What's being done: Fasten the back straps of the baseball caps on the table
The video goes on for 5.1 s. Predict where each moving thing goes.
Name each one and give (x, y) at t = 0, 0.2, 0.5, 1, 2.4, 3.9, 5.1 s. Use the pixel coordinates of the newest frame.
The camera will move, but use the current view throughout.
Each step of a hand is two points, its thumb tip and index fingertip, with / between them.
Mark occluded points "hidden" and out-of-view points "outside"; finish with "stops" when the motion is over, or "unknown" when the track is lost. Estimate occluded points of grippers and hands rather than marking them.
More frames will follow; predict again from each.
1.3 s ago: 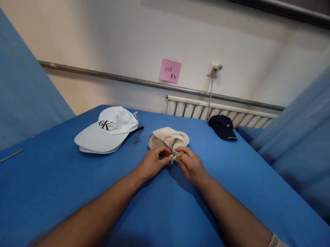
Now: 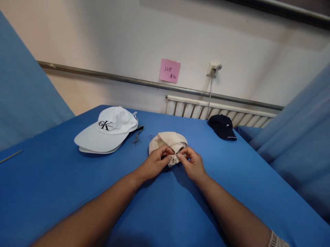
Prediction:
left hand: (175, 157)/(174, 157) (175, 156)/(173, 156) (175, 161)/(174, 157) (174, 155)/(169, 155) (173, 158)/(170, 157) (174, 154)/(172, 157) (173, 157)/(170, 151)
right hand: (178, 156)/(179, 157) (178, 155)/(179, 156) (177, 155)/(178, 157) (178, 158)/(178, 157) (175, 157)/(177, 160) (180, 157)/(176, 155) (185, 158)/(181, 152)

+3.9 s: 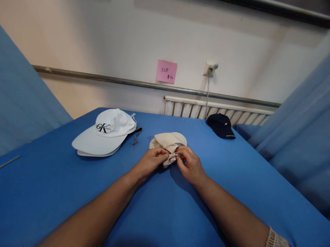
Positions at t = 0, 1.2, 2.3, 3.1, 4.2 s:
left hand: (172, 155)/(170, 158) (172, 157)/(168, 152) (165, 159)/(165, 158) (160, 165)/(163, 164) (164, 159)/(163, 159)
right hand: (179, 158)/(175, 156) (183, 158)/(179, 152) (185, 154)/(186, 157) (186, 155)/(189, 158) (183, 154)/(184, 156)

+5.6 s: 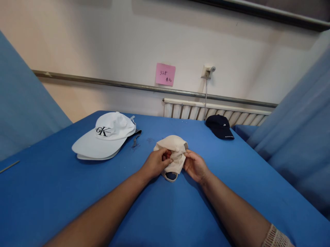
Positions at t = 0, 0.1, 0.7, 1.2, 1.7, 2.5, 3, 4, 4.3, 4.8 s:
beige baseball cap: (172, 153) (172, 153) (170, 154) (176, 152) (176, 153) (174, 157) (173, 158) (173, 158) (173, 160) (166, 155)
left hand: (172, 161)/(172, 157) (171, 161)/(172, 158) (164, 149)/(165, 145) (176, 158)/(177, 156) (175, 157)/(176, 156) (163, 153)/(162, 151) (162, 157)/(158, 156) (168, 156)/(167, 159) (164, 152)/(162, 155) (154, 146)/(153, 148)

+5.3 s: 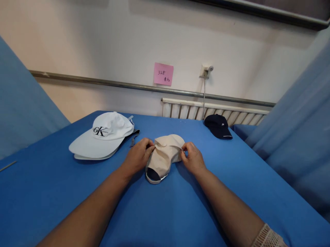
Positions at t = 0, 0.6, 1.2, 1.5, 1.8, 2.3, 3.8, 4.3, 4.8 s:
beige baseball cap: (165, 155) (166, 154) (165, 150) (163, 153) (166, 162) (168, 161) (160, 161) stops
left hand: (154, 147)/(153, 149) (148, 144)/(146, 146) (146, 148)/(145, 151) (145, 145)/(143, 148) (144, 144)/(144, 146) (154, 155)/(154, 157) (134, 162)/(136, 160) (132, 162)/(133, 156) (129, 156)/(130, 156)
right hand: (183, 152)/(182, 151) (183, 159)/(183, 159) (187, 156)/(188, 156) (180, 165)/(180, 166) (186, 153)/(184, 152) (187, 153)/(186, 154) (183, 157)/(184, 159) (183, 158)/(184, 159) (187, 162)/(188, 162)

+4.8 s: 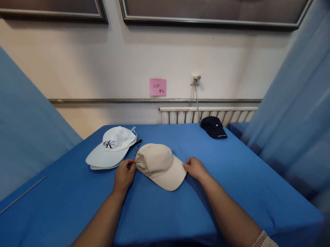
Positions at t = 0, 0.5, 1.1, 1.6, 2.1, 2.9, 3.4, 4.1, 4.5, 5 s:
beige baseball cap: (160, 165) (159, 165) (160, 165) (158, 164) (201, 135) (238, 149) (235, 146) (237, 150) stops
left hand: (134, 163)/(135, 162) (135, 163)/(134, 161) (136, 172)/(141, 168) (132, 169)/(133, 168) (138, 169)/(139, 168) (153, 168)/(155, 169) (152, 169)/(155, 171) (152, 173)/(156, 173) (102, 161)/(81, 163) (111, 156)/(106, 157)
right hand: (184, 164)/(187, 163) (182, 169)/(184, 171) (182, 170)/(184, 168) (182, 172)/(183, 172) (218, 158)/(223, 159) (257, 168)/(263, 170) (254, 164)/(259, 165) (210, 167)/(213, 162) (177, 167)/(176, 165) (177, 166)/(176, 166)

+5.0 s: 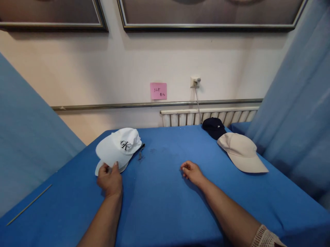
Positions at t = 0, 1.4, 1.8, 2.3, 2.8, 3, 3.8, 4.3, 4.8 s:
white CK baseball cap: (120, 146) (174, 151) (175, 153) (167, 152) (164, 151) (165, 153) (165, 154) stops
left hand: (117, 162)/(112, 163) (164, 161)/(165, 157) (182, 180)/(184, 178) (163, 166)/(163, 168) (170, 174)/(170, 171) (170, 175)/(173, 173) (172, 176)/(173, 177) (172, 175)/(172, 176) (168, 171)/(170, 172)
right hand: (182, 169)/(181, 169) (190, 160)/(188, 159) (187, 169)/(189, 164) (180, 165)/(181, 167) (176, 163)/(177, 162) (179, 167)/(176, 167) (177, 173)/(175, 168) (178, 171)/(176, 168) (175, 168)/(177, 167)

